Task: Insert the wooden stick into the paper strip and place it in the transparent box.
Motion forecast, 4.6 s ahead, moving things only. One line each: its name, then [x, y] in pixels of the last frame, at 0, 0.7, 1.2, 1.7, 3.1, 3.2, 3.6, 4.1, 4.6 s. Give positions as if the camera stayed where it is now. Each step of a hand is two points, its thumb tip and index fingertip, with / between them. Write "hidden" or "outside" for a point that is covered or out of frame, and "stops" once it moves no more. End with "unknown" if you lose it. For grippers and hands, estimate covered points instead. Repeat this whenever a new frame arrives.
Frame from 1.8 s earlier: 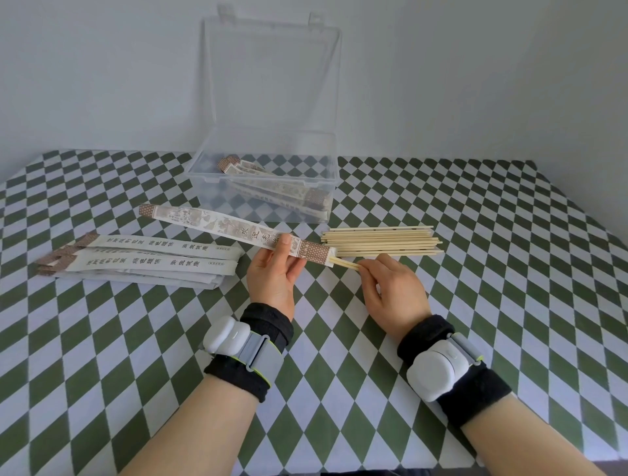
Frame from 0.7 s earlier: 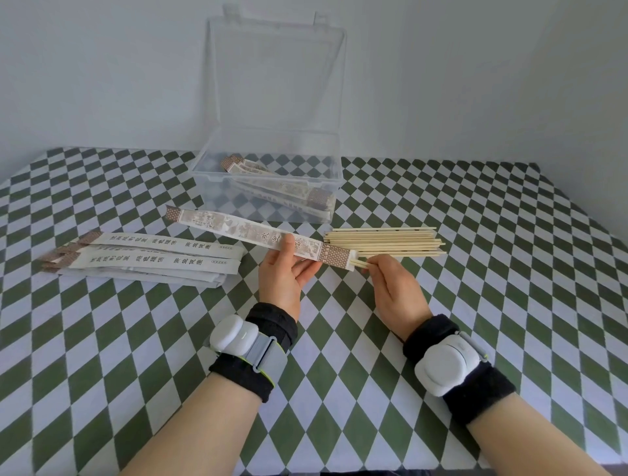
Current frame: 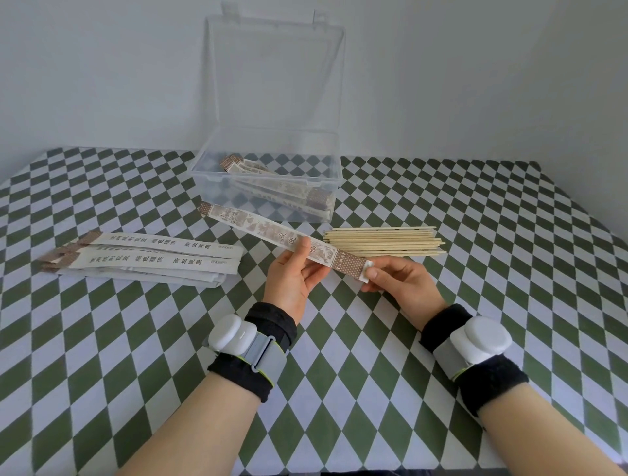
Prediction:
patterned paper sleeve: [285, 238] [280, 234] [278, 169] [267, 167] stops
patterned paper sleeve: [147, 259] [147, 259] [147, 259] [147, 259] [159, 266] [173, 259] [220, 266] [259, 208] [257, 225]
left hand: [307, 236]/[316, 236] [312, 240]/[319, 238] [278, 235]/[313, 236] [277, 237]/[303, 240] [227, 262]/[228, 250] [244, 249]/[249, 238] [318, 250]/[310, 265] [306, 234]/[329, 261] [291, 237]/[312, 239]
right hand: [366, 271]/[358, 267] [363, 269]/[360, 266] [360, 202]/[358, 202] [318, 161]/[320, 175] [360, 251]/[346, 267] [357, 250]/[343, 262] [333, 263]/[323, 259] [354, 253]/[351, 250] [332, 276]/[331, 266]

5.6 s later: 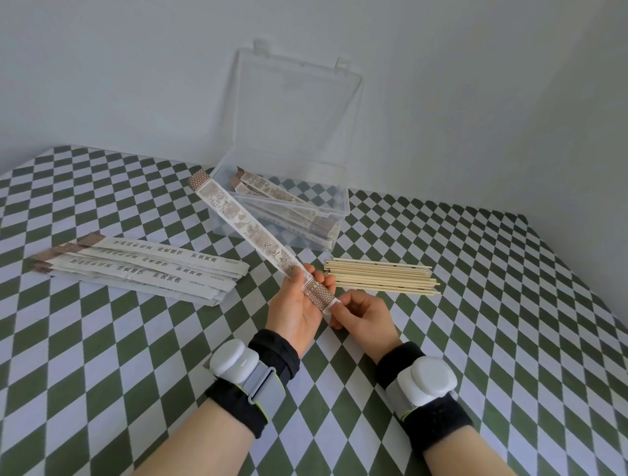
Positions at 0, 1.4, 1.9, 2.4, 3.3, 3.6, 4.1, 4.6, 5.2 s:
patterned paper sleeve: [262, 240] [235, 258] [236, 259] [229, 259] [244, 246] [260, 246] [262, 249] [269, 252] [276, 259]
wooden chopsticks: hidden [367, 301] [370, 303] [377, 311] [377, 307] [372, 305] [360, 297] [363, 297] [367, 294]
left hand: [302, 262]/[313, 269] [270, 262]/[284, 268] [271, 264]/[286, 270] [274, 261]/[285, 268] [302, 264]/[308, 259] [323, 274]/[323, 265] [325, 274]/[325, 267] [315, 269]/[318, 260] [316, 268]/[321, 262]
right hand: [329, 301]/[327, 311] [363, 297]/[365, 297] [367, 303]/[365, 298] [360, 308]/[347, 294] [366, 313]/[355, 285] [362, 304]/[358, 289] [365, 298]/[357, 293] [368, 299]/[359, 290] [374, 292]/[367, 301]

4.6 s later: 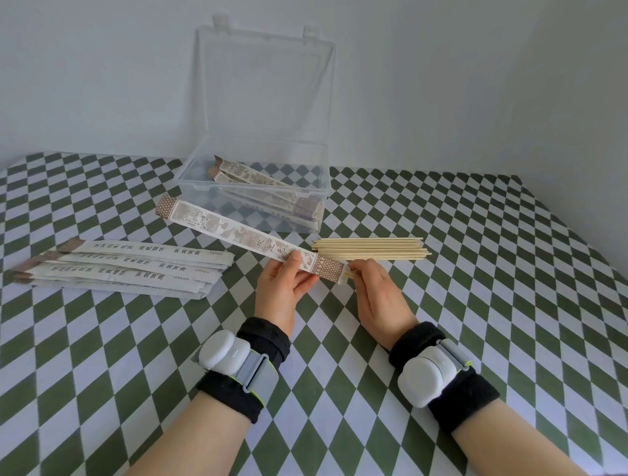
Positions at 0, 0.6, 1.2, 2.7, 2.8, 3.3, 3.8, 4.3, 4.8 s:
patterned paper sleeve: [250, 239] [258, 246] [271, 243] [257, 180] stops
patterned paper sleeve: [145, 250] [145, 250] [145, 250] [145, 250] [145, 250] [145, 250] [145, 263] [182, 239] [227, 260]
left hand: [297, 251]/[300, 242] [298, 250]/[302, 243] [309, 254]/[314, 245] [292, 252]/[304, 251] [290, 253]/[301, 253] [273, 236]/[279, 234] [204, 270]/[210, 264] [282, 233]/[280, 240] [320, 259]/[316, 269]
right hand: [354, 276]/[346, 268] [360, 268]/[353, 278] [351, 278]/[345, 281] [291, 166]/[312, 195] [293, 160]/[306, 193] [350, 233]/[333, 253] [337, 254]/[322, 273] [337, 258]/[326, 265] [333, 268]/[332, 261]

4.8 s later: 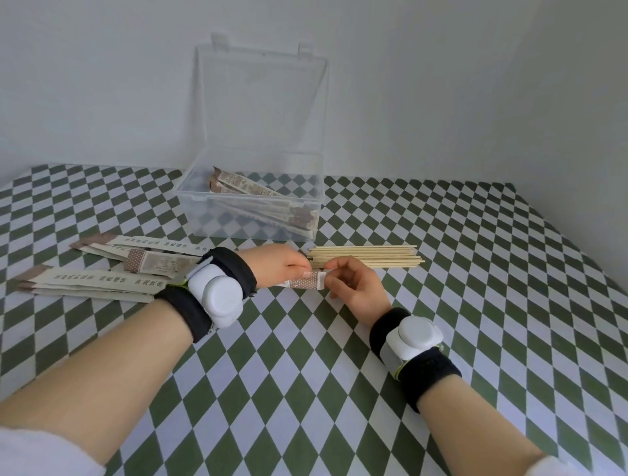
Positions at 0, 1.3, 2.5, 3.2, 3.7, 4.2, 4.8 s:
patterned paper sleeve: [221, 270] [211, 258] [204, 253] [201, 253] [202, 245] [231, 244] [210, 251]
wooden chopsticks: hidden [360, 282] [346, 299] [347, 304] [346, 304] [340, 290] [330, 276]
left hand: [311, 268]/[308, 278] [244, 258]/[256, 259] [252, 257]/[253, 256] [245, 253]/[250, 255] [251, 251]/[255, 250] [286, 261]/[284, 251] [261, 253]/[261, 247]
right hand: [324, 277]/[322, 270] [350, 269]/[344, 269] [324, 289]/[316, 282] [324, 292]/[315, 291] [322, 293]/[316, 293] [329, 281]/[331, 275] [346, 275]/[346, 282]

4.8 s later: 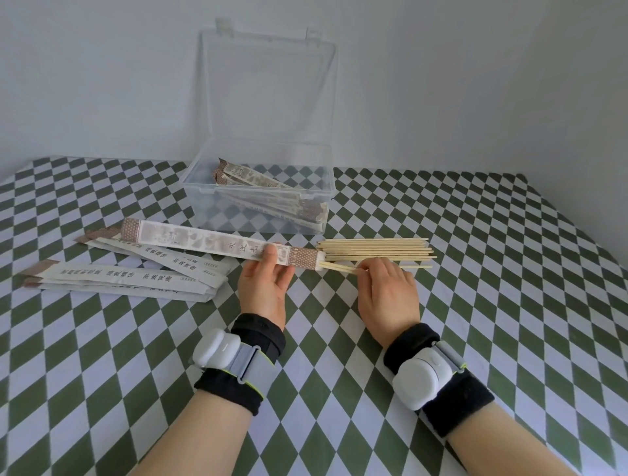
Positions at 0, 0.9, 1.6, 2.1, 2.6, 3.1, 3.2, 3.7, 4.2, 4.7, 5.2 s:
patterned paper sleeve: [222, 243] [255, 243] [265, 244] [263, 239] [263, 200] [267, 182] [266, 192] stops
patterned paper sleeve: [173, 238] [173, 238] [173, 238] [173, 238] [173, 238] [173, 238] [173, 238] [173, 238] [173, 238] [170, 244] [232, 270]
left hand: [273, 245]/[273, 238] [285, 246]/[284, 236] [291, 245]/[292, 238] [298, 249]/[298, 238] [285, 242]/[300, 243] [266, 246]/[288, 248] [266, 246]/[288, 248] [261, 246]/[283, 246] [247, 230]/[248, 216] [231, 248]/[240, 238] [304, 266]/[300, 276]
right hand: [360, 267]/[360, 274] [350, 274]/[341, 279] [348, 274]/[342, 279] [348, 277]/[341, 277] [331, 234]/[329, 238] [309, 171]/[309, 179] [297, 165]/[310, 191] [326, 149]/[309, 179] [347, 252]/[333, 268] [345, 258]/[330, 272] [327, 272]/[321, 266]

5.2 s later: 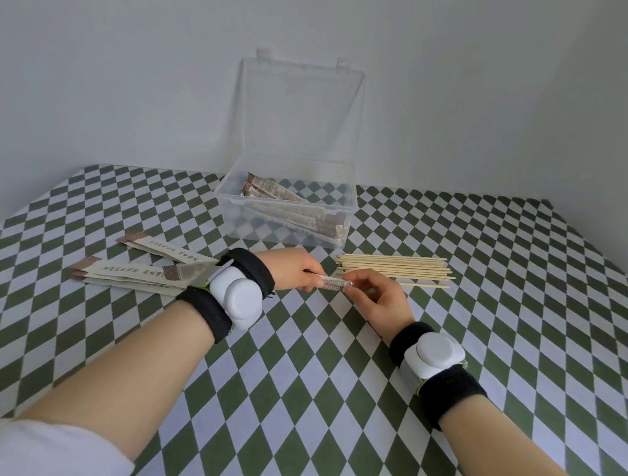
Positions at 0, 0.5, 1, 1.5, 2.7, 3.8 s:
patterned paper sleeve: [257, 277] [291, 235] [272, 251] [254, 259] [246, 261] [236, 252]
wooden chopsticks: hidden hidden hidden [390, 281] [383, 285] [373, 306]
left hand: [324, 278]/[319, 287] [317, 258]/[330, 280] [297, 258]/[311, 262] [275, 259]/[285, 266] [292, 267]/[288, 263] [283, 256]/[283, 254]
right hand: [345, 284]/[339, 279] [366, 271]/[359, 269] [341, 292]/[338, 284] [379, 278]/[376, 275] [376, 283]/[376, 282] [355, 302]/[348, 294]

